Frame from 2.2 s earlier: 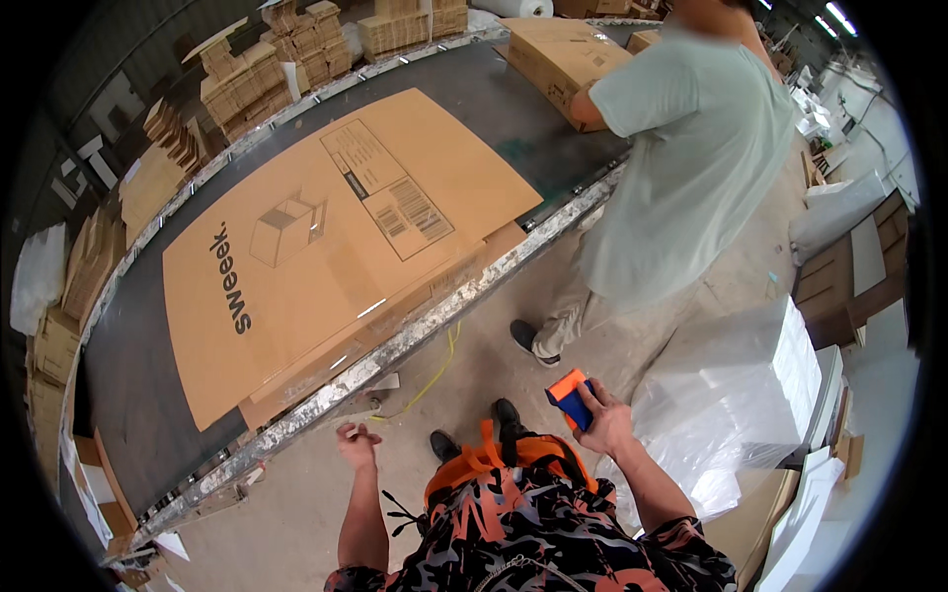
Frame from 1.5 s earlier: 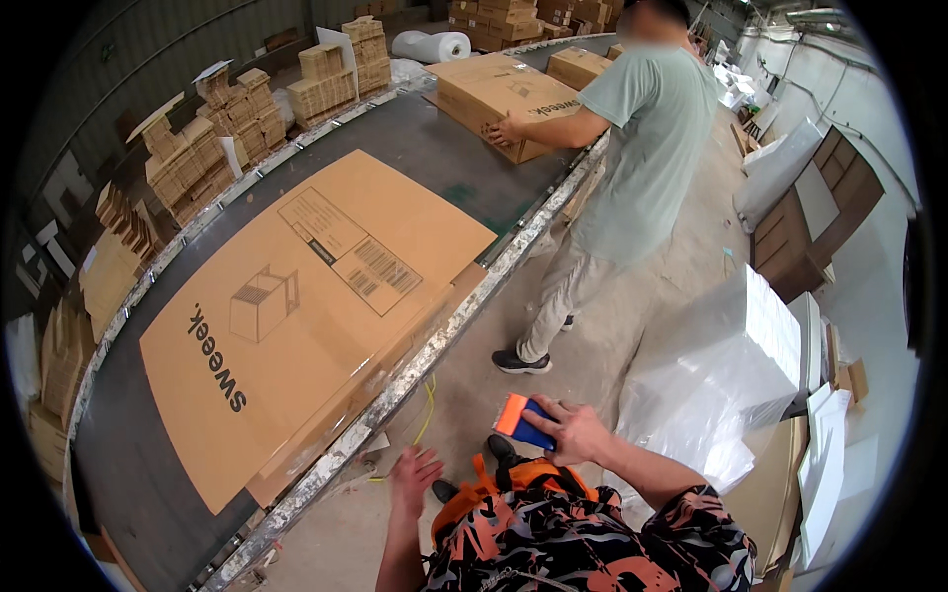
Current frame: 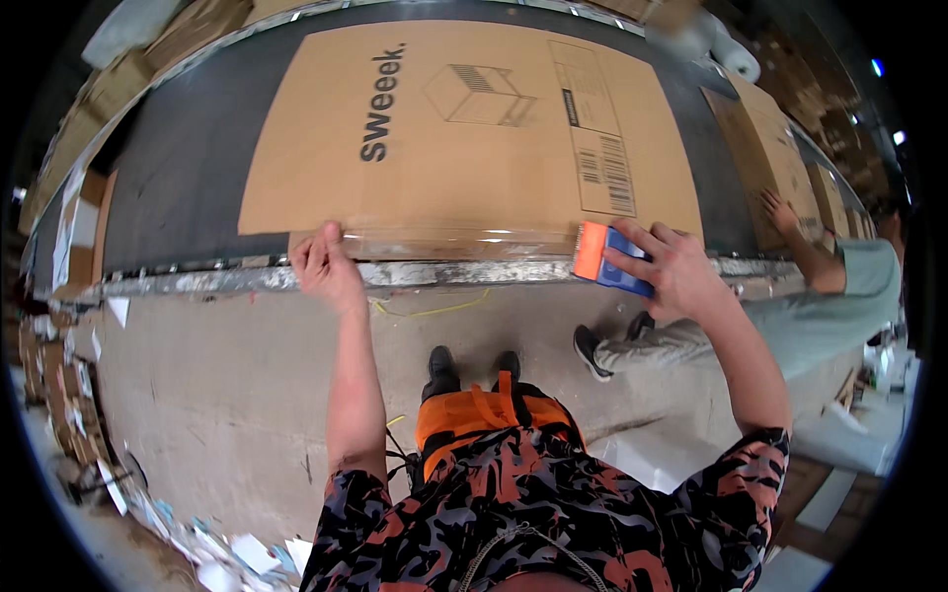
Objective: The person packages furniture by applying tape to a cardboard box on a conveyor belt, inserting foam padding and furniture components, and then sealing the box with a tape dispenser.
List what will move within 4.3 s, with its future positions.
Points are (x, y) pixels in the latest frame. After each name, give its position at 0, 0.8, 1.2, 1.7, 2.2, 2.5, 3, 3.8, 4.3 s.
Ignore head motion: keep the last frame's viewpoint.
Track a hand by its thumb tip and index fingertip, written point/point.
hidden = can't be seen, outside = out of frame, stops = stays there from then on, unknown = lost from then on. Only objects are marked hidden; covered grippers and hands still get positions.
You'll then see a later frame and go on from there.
large sweeek cardboard box: (477, 130) (495, 149) (502, 148) (493, 149) (501, 135) (504, 145) (485, 114) (494, 131) (464, 158)
orange and blue tape dispenser: (619, 260) (615, 254) (710, 278) (650, 367) (384, 180) stops
left hand: (335, 226)/(328, 226) (435, 220)/(420, 185) (594, 254)/(586, 193) (400, 263)/(380, 181) (328, 177)/(317, 95) (321, 141)/(279, 129) (391, 100)/(347, 99) (396, 182)/(348, 188) (302, 222)/(280, 234)
right hand: (653, 294)/(615, 254) (634, 287)/(620, 258) (678, 304)/(673, 276) (652, 377)/(636, 347) (569, 164)/(604, 138) (621, 246)/(657, 229) (516, 230)/(550, 225) (621, 185)/(646, 194) (557, 282)/(587, 291)

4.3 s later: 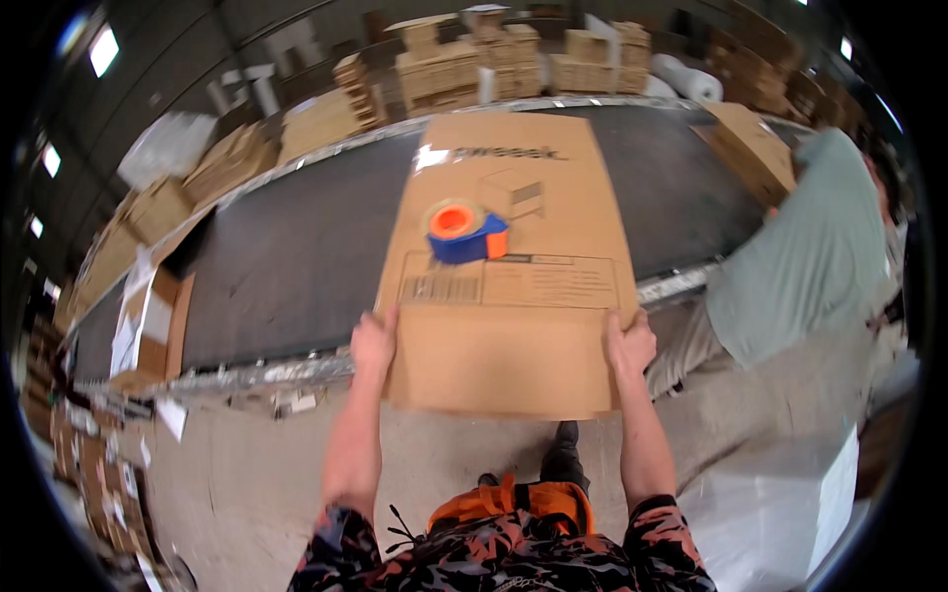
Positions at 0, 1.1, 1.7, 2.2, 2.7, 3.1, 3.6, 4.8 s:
large sweeek cardboard box: (508, 252) (525, 247) (528, 225) (530, 235) (534, 235) (524, 227) (539, 237) (560, 226)
orange and blue tape dispenser: (462, 232) (462, 232) (462, 232) (517, 247) (626, 219) (704, 268) (686, 232) (641, 399)
left hand: (395, 310)/(371, 327) (499, 370)/(513, 305) (527, 358)/(538, 311) (596, 311)/(599, 278) (596, 331)/(607, 286) (583, 333)/(599, 278) (586, 331)/(606, 280) (575, 346)/(584, 290)
right hand: (612, 310)/(638, 314) (635, 357)/(628, 358) (630, 293)/(636, 279) (518, 251)/(561, 249) (621, 230)/(610, 224) (700, 292)/(702, 274) (673, 249)/(664, 235) (623, 412)/(626, 404)

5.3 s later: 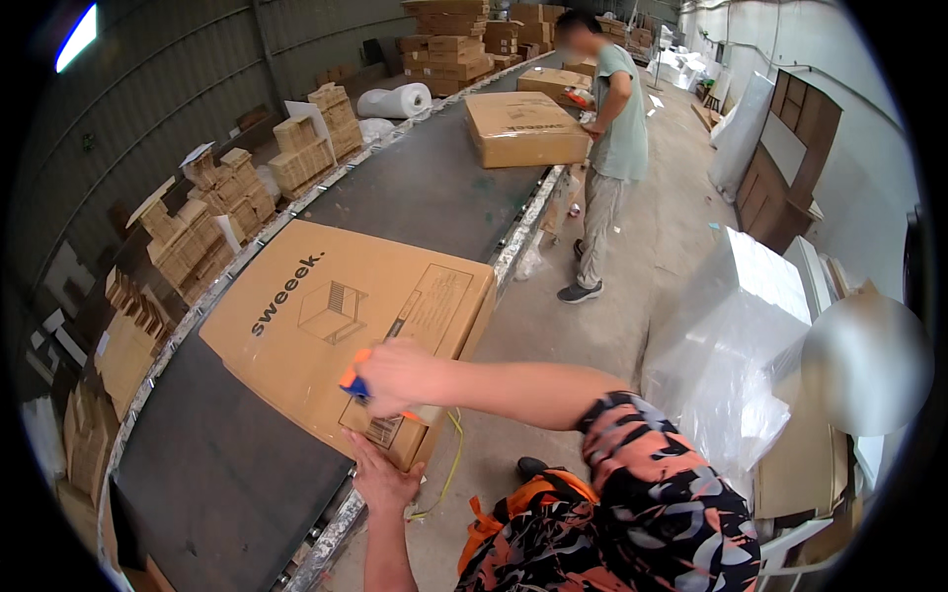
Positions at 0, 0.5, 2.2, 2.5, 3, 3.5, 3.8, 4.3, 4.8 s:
large sweeek cardboard box: (355, 326) (355, 328) (378, 302) (380, 288) (382, 308) (381, 305) (396, 310) (403, 319) (410, 312)
orange and blue tape dispenser: (382, 389) (448, 436) (533, 380) (481, 376) (476, 426) (393, 482) (377, 491) (420, 490) (442, 489)
left hand: (419, 471)/(352, 435) (423, 465)/(409, 421) (468, 332)/(443, 300) (501, 290)/(496, 286) (475, 349)/(466, 346) (431, 446)/(443, 420) (415, 438)/(451, 400) (425, 450)/(457, 399) (412, 429)/(453, 387)
right hand: (386, 405)/(376, 387) (463, 467)/(460, 454) (545, 353)/(516, 342) (500, 353)/(484, 339) (486, 423)/(469, 398) (401, 493)/(407, 461) (389, 498)/(385, 469) (438, 491)/(436, 454) (456, 488)/(451, 459)

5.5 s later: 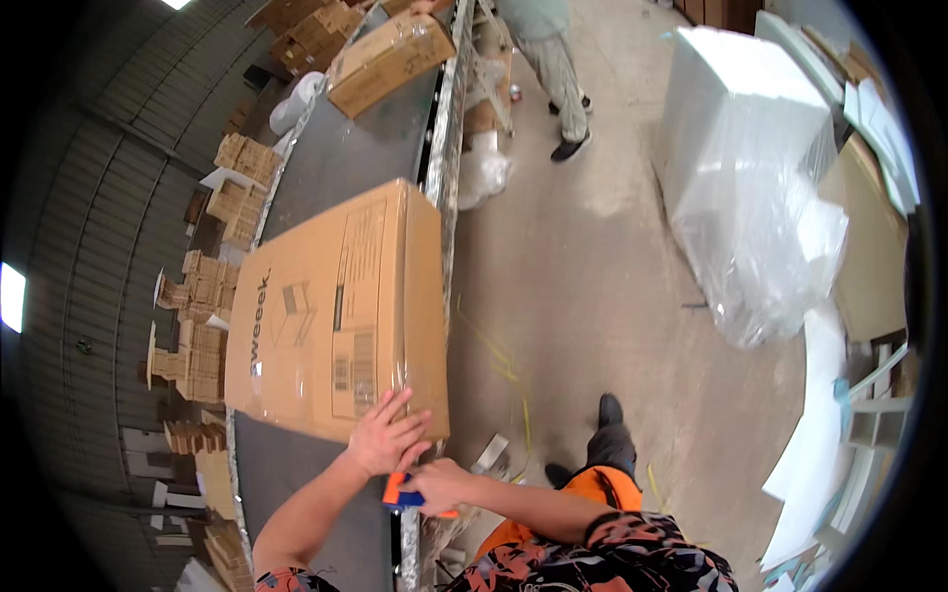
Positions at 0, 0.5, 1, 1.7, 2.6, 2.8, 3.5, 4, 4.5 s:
large sweeek cardboard box: (333, 318) (322, 306) (319, 305) (325, 238) (327, 225) (318, 233) (337, 274) (338, 290) (310, 318)
orange and blue tape dispenser: (418, 497) (608, 344) (599, 285) (453, 234) (498, 235) (514, 268) (560, 221) (451, 186) (455, 404)
left hand: (424, 445)/(424, 426) (454, 356)/(453, 311) (444, 227)/(426, 228) (461, 212)/(387, 192) (452, 203)/(395, 182) (453, 196)/(412, 189) (404, 314)/(363, 317) (403, 343)/(371, 353) (308, 459)/(269, 441)
right hand: (437, 505)/(411, 489) (611, 343)/(598, 315) (588, 251)/(572, 227) (429, 162)/(402, 183) (474, 170)/(447, 187) (483, 190)/(458, 215) (533, 158)/(504, 174) (433, 136)/(406, 156) (401, 349)/(372, 353)

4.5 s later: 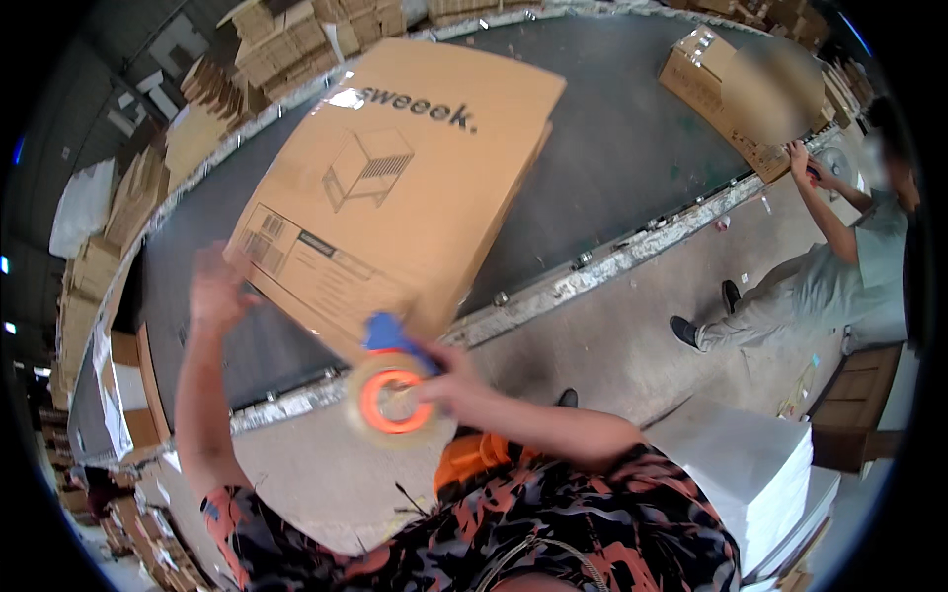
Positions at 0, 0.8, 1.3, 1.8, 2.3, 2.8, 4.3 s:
large sweeek cardboard box: (388, 192) (369, 184) (373, 174) (375, 226) (377, 298) (402, 271) (431, 225)
orange and blue tape dispenser: (394, 379) (303, 184) (307, 231) stops
left hand: (253, 305)/(237, 254) (300, 239)/(268, 237) (303, 253)/(270, 250) (285, 316)/(259, 315) (288, 391)/(281, 381) (316, 404)/(271, 388) (463, 348)/(467, 284)
right hand: (409, 396)/(389, 341) (307, 144)/(330, 146) (384, 88)/(400, 84) (427, 133)/(450, 136) (471, 281)/(514, 261) (469, 324)/(453, 295) (527, 299)/(560, 262)

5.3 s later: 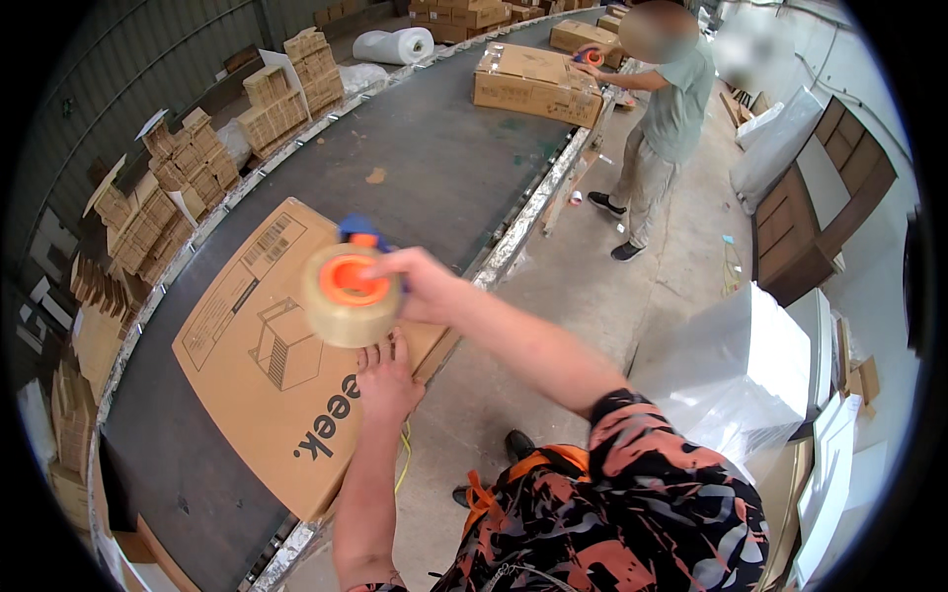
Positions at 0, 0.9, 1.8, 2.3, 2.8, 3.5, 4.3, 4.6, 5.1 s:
large sweeek cardboard box: (304, 352) (316, 346) (341, 326) (341, 328) (318, 338) (304, 359) (367, 303) (376, 279) (389, 252)
orange and blue tape dispenser: (353, 284) (463, 307) (516, 391) (516, 405) (439, 410) (460, 465) (551, 347) (524, 246) (465, 421)
left hand: (415, 378)/(396, 335) (422, 370)/(401, 298) (413, 370)/(442, 331) (395, 406)/(374, 352) (366, 468)/(304, 428) (373, 461)/(384, 420) (393, 446)/(393, 396) (466, 342)/(440, 291) (520, 300)/(526, 275)
right hand: (363, 285)/(339, 267) (457, 310)/(453, 294) (500, 406)/(492, 391) (537, 411)/(525, 381) (438, 437)/(410, 403) (451, 494)/(443, 464) (568, 346)/(545, 325) (549, 231)/(518, 225) (510, 371)/(491, 338)

